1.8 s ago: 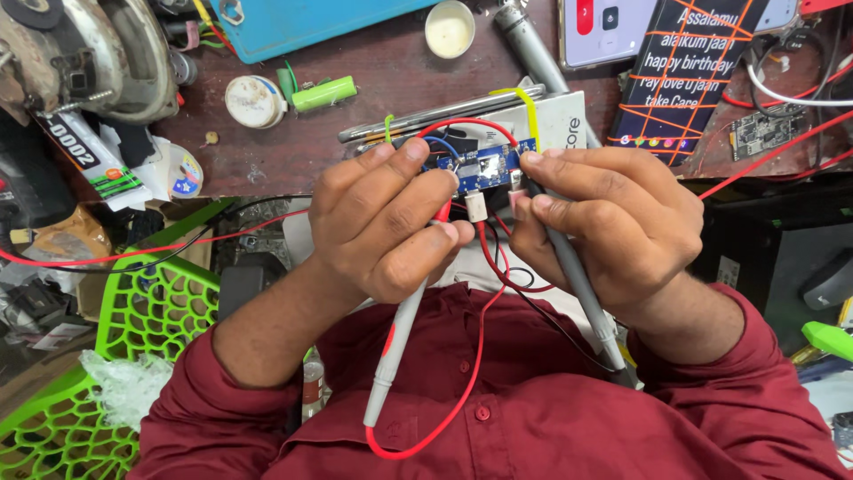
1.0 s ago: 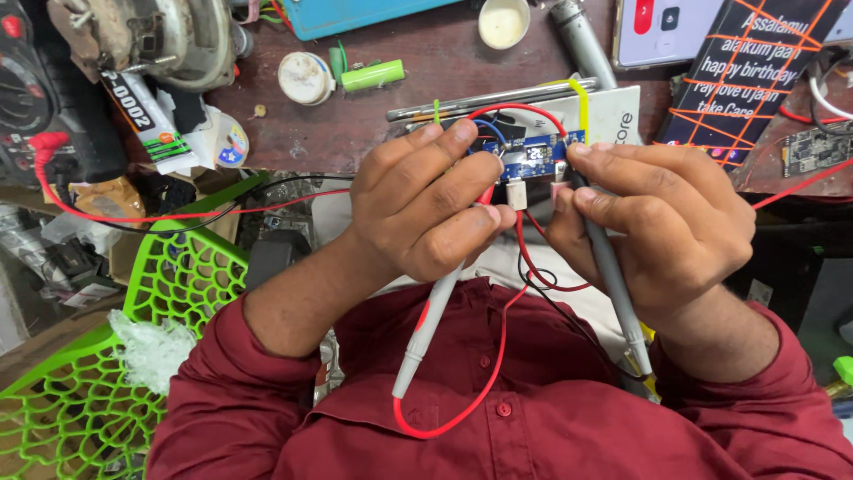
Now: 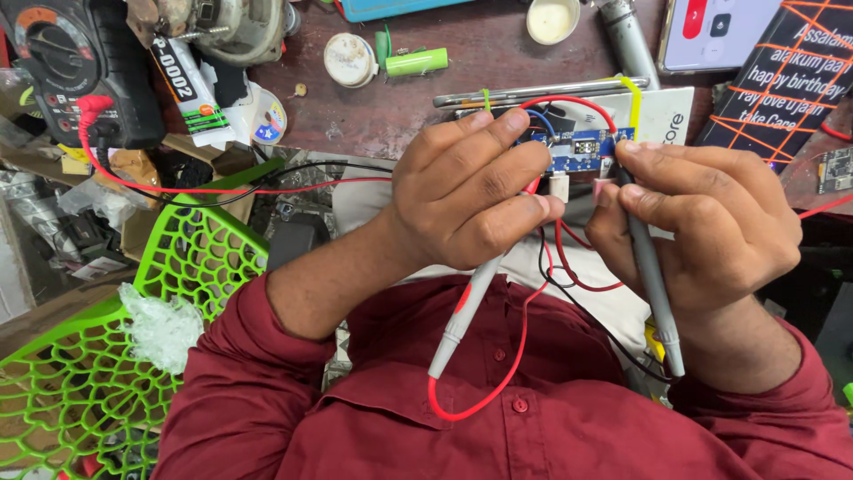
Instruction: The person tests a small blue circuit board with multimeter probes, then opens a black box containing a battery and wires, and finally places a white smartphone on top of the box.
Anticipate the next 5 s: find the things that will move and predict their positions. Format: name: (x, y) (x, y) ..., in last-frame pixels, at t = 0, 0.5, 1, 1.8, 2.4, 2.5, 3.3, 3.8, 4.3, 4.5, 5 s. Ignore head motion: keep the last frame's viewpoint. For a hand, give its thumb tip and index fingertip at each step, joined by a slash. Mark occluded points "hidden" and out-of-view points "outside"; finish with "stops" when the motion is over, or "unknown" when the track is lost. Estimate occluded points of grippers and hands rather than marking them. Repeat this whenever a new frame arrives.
red and grey multimeter probe: (478, 283) (486, 278) (491, 276) (501, 267) (493, 283) (486, 285) (482, 282) (494, 275) (505, 267) (503, 270) (494, 276)
black and grey multimeter probe: (649, 268) (654, 265) (656, 266) (662, 250) (660, 265) (659, 272) (665, 267) (661, 259) (667, 251) (664, 253) (659, 256)
left hand: (554, 197)/(534, 196) (555, 195)/(542, 189) (564, 193)/(540, 191) (543, 176)/(553, 182) (558, 193)/(546, 190) (559, 197)/(543, 196) (558, 194)/(534, 192) (557, 187)/(548, 187) (554, 181)/(548, 184) (548, 173)/(556, 181) (558, 187)/(545, 184)
right hand: (605, 181)/(640, 200) (613, 174)/(645, 192) (618, 176)/(653, 194) (620, 169)/(655, 192) (619, 173)/(658, 193) (612, 174)/(652, 194) (611, 171)/(647, 183) (617, 179)/(649, 187) (627, 169)/(662, 191) (624, 168)/(660, 190) (616, 173)/(655, 194)

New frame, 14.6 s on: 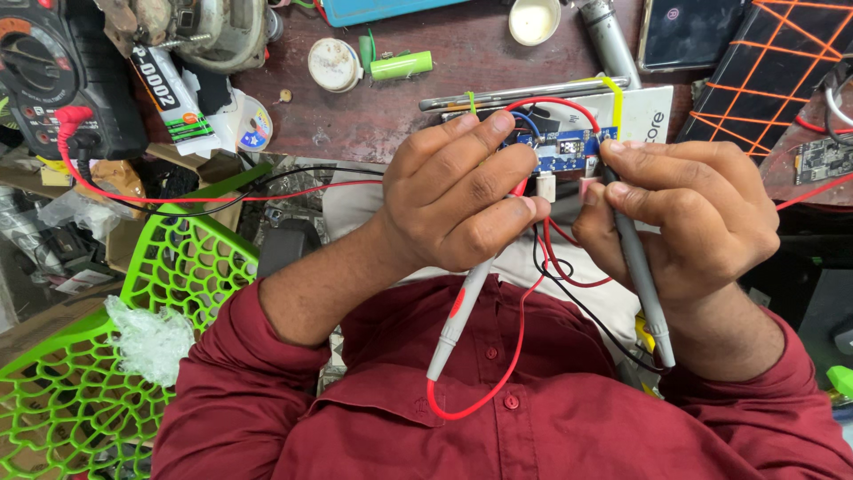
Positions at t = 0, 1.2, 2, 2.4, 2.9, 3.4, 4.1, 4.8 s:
red and grey multimeter probe: (472, 284) (484, 283) (492, 269) (491, 270) (491, 271) (489, 272) stops
black and grey multimeter probe: (638, 261) (645, 258) (652, 250) (648, 251) (648, 251) (643, 254) (641, 255) (638, 259)
left hand: (544, 200)/(518, 197) (528, 181)/(538, 188) (542, 192)/(535, 190) (544, 195)/(533, 190) (548, 195)/(534, 190) (546, 194)/(533, 193) (545, 195)/(536, 191) (538, 196)/(528, 196)
right hand: (592, 173)/(629, 195) (607, 183)/(641, 198) (608, 175)/(643, 187) (606, 173)/(643, 190) (605, 174)/(642, 194) (603, 175)/(638, 198) (604, 175)/(636, 202) (599, 180)/(634, 202)

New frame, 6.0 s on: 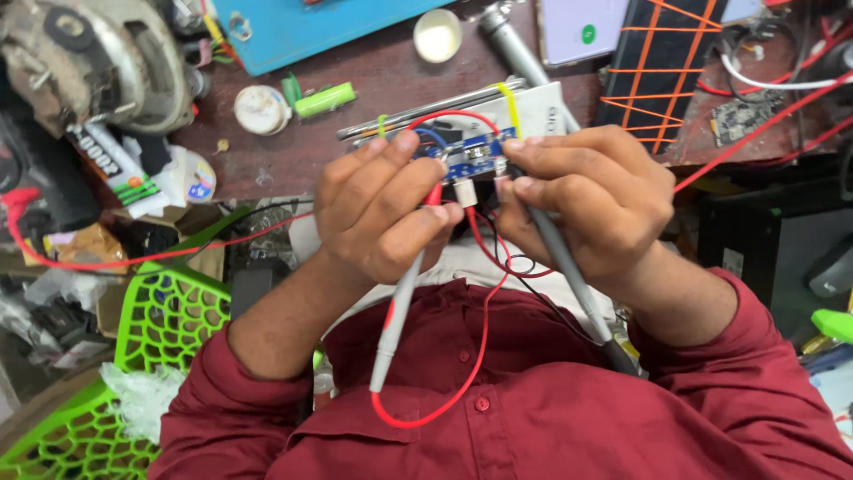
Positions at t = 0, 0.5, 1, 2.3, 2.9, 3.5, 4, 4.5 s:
black and grey multimeter probe: (560, 255) (549, 257) (554, 257) (654, 125) (653, 234) (588, 242) (572, 247) (577, 243)
left hand: (460, 201)/(432, 207) (440, 207)/(416, 212) (447, 199)/(423, 211) (463, 204)/(430, 208) (463, 198)/(432, 204) (469, 202)/(436, 202) stops
right hand: (500, 175)/(528, 180) (492, 183)/(519, 188) (499, 182)/(524, 187) (644, 50)/(631, 27) (619, 155)/(631, 143) (518, 172)/(542, 164) (514, 167)/(541, 174) (519, 165)/(550, 174)

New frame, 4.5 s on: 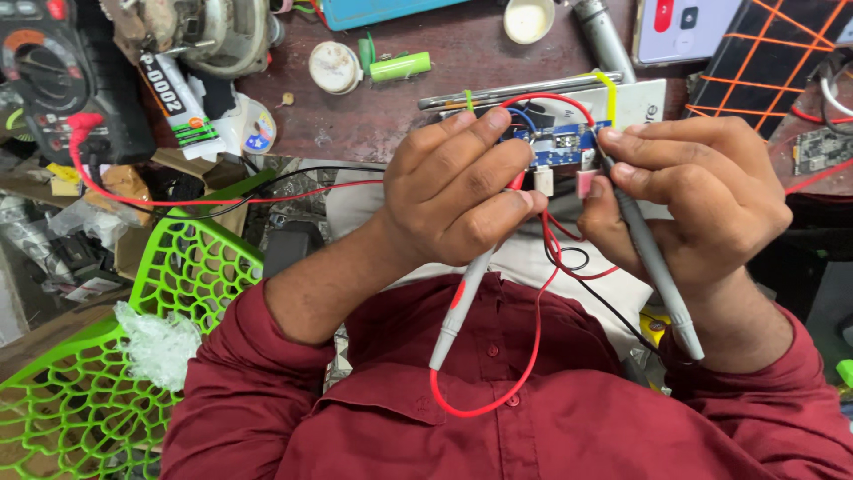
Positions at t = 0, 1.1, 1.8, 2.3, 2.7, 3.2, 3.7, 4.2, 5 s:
right hand: (597, 164)/(635, 178) (606, 164)/(639, 179) (607, 161)/(639, 182) (601, 162)/(637, 181) (598, 163)/(634, 179) (595, 164)/(632, 179) (591, 162)/(629, 176) (580, 177)/(616, 176) (577, 175)/(611, 177)

